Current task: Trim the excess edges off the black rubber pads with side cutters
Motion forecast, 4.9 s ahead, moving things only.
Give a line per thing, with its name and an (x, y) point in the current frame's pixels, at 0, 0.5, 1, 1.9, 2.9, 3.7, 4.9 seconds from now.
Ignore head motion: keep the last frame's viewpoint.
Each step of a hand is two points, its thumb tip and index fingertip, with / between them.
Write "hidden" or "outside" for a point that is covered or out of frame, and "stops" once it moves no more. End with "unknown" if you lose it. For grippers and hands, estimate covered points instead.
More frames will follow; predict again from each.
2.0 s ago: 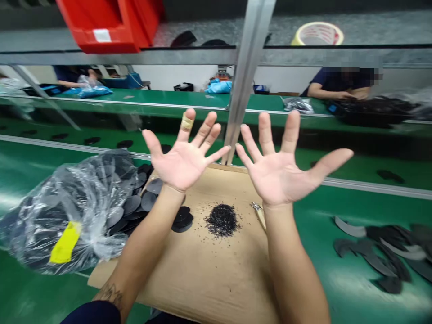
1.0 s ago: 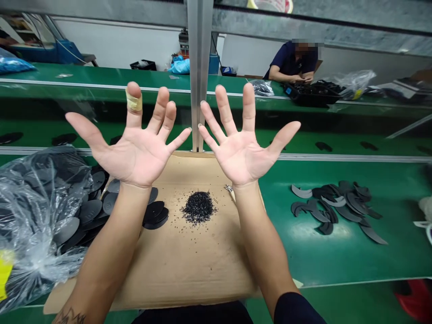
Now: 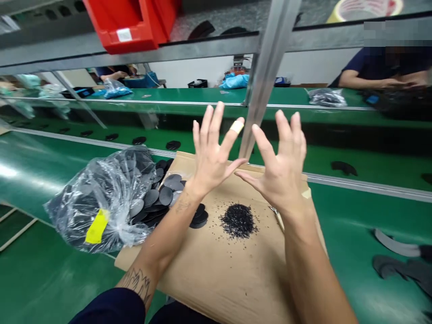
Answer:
left hand: (250, 158)/(242, 115) (248, 159)/(257, 124) (252, 164)/(265, 141) (264, 183)/(289, 159) (264, 164)/(267, 140) (221, 124)/(251, 144) (213, 121)/(229, 156)
right hand: (232, 165)/(248, 125) (242, 159)/(261, 120) (264, 149)/(278, 121) (261, 154)/(263, 143) (247, 159)/(267, 118) (189, 195)/(208, 145) (183, 207)/(206, 149)

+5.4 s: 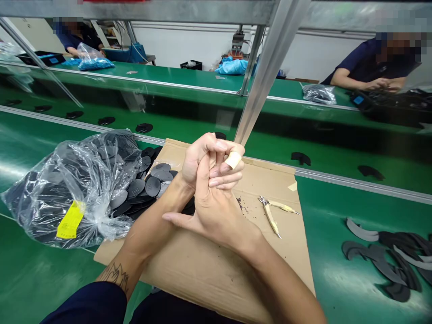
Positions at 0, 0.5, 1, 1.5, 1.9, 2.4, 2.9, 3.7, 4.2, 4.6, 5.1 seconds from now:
left hand: (232, 124)/(221, 158) (233, 124)/(285, 112) (281, 266)/(309, 225) (303, 255)/(325, 198) (291, 253)/(330, 211) (303, 271)/(344, 230) (300, 193)/(293, 124) outside/(279, 290) unknown
right hand: (160, 212)/(197, 140) (292, 128)/(255, 124) (294, 117)/(271, 168) (317, 111)/(274, 155) (287, 121)/(286, 171) (281, 139)/(286, 194) (348, 120)/(284, 103) unknown

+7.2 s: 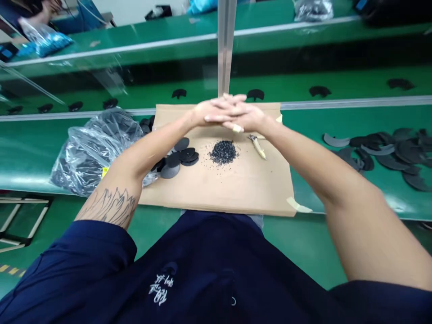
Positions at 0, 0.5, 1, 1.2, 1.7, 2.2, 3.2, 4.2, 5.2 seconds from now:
curved black piece with stem: (179, 93) (179, 93) (179, 93) (181, 86) (194, 105) (231, 137) (234, 137) (254, 81) (239, 90)
black oval pad: (188, 155) (188, 155) (188, 155) (188, 155) (188, 155) (188, 155) (190, 153) (220, 93) (233, 113)
left hand: (231, 122)/(243, 114) (151, 160)/(167, 156) (172, 117)/(171, 122) (187, 91)/(182, 87) (185, 106)/(186, 102) (192, 142)/(188, 145) (191, 146)/(191, 146) (222, 75)/(216, 81) (230, 98)/(228, 90)

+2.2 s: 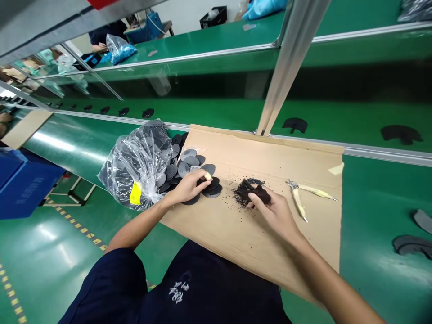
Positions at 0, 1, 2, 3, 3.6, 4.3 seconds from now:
curved black piece with stem: (258, 192) (262, 193) (296, 159) (277, 156) (275, 157) (272, 172)
black oval pad: (212, 184) (210, 184) (255, 142) (266, 165) (267, 168) (260, 170)
left hand: (213, 181)/(208, 181) (211, 183)/(212, 181) (261, 134)/(252, 132) (266, 153)/(266, 142) (269, 154)/(270, 142) (274, 170)/(279, 155)
right hand: (249, 191)/(245, 193) (255, 191)/(249, 182) (289, 151)/(282, 157) (269, 157)/(268, 153) (272, 154)/(276, 164) (275, 168)/(265, 164)

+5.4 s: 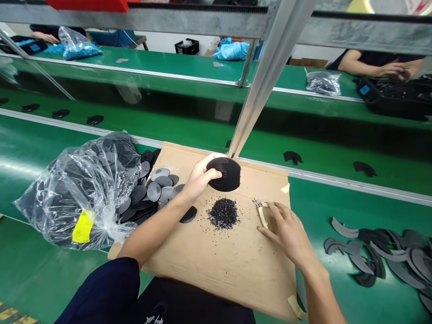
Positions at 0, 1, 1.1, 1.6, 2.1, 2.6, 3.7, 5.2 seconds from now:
side cutters with cream handles: (262, 211) (263, 207) (252, 212) (238, 210) (241, 210) (254, 220) (246, 232) (254, 212)
curved black piece with stem: (227, 168) (231, 197) (225, 201) (219, 205) (219, 205) (223, 210) (225, 227) (216, 186)
black oval pad: (223, 178) (227, 202) (221, 204) (214, 204) (214, 204) (218, 212) (221, 227) (213, 189)
left hand: (220, 171)/(226, 162) (232, 192)/(227, 186) (229, 200)/(224, 193) (223, 209)/(222, 201) (223, 211)/(223, 201) (223, 210)/(219, 203) (225, 229)/(228, 221) (212, 185)/(214, 185)
right hand: (260, 219)/(264, 200) (254, 207)/(251, 196) (243, 211)/(242, 197) (232, 218)/(231, 201) (235, 214)/(235, 204) (239, 222)/(243, 206) (245, 226)/(239, 218) (245, 215)/(245, 196)

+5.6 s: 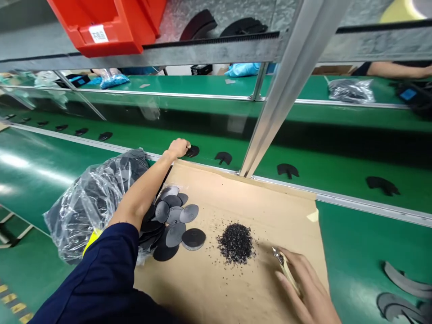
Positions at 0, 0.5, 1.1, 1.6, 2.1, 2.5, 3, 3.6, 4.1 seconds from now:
side cutters with cream handles: (284, 266) (270, 253) (276, 262) (270, 255) (266, 252) (266, 266) (264, 284) (265, 297) (267, 301)
curved black piece with stem: (192, 150) (182, 160) stops
black oval pad: (191, 153) (182, 162) stops
curved black piece with stem: (223, 157) (220, 154) (254, 254) (243, 246) (239, 242) (238, 248) (243, 266) (242, 278) (243, 281)
black oval pad: (189, 213) (189, 213) (188, 212) (234, 251) (232, 249) (229, 249) (232, 267) (233, 281) (235, 286)
left hand: (196, 148)/(193, 146) (224, 154)/(220, 148) (192, 214)/(190, 208) (234, 235)/(233, 229) (237, 234)/(235, 233) (240, 252)/(242, 237) (242, 271)/(252, 260) (246, 285)/(250, 270) (243, 283)/(254, 276)
right hand: (279, 269)/(275, 247) (268, 249)/(256, 236) (255, 254)/(262, 261) (249, 252)/(252, 245) (245, 248)/(247, 243) (247, 251)/(247, 250) (250, 270)/(242, 266) (251, 280)/(242, 275) (253, 281)/(245, 279)

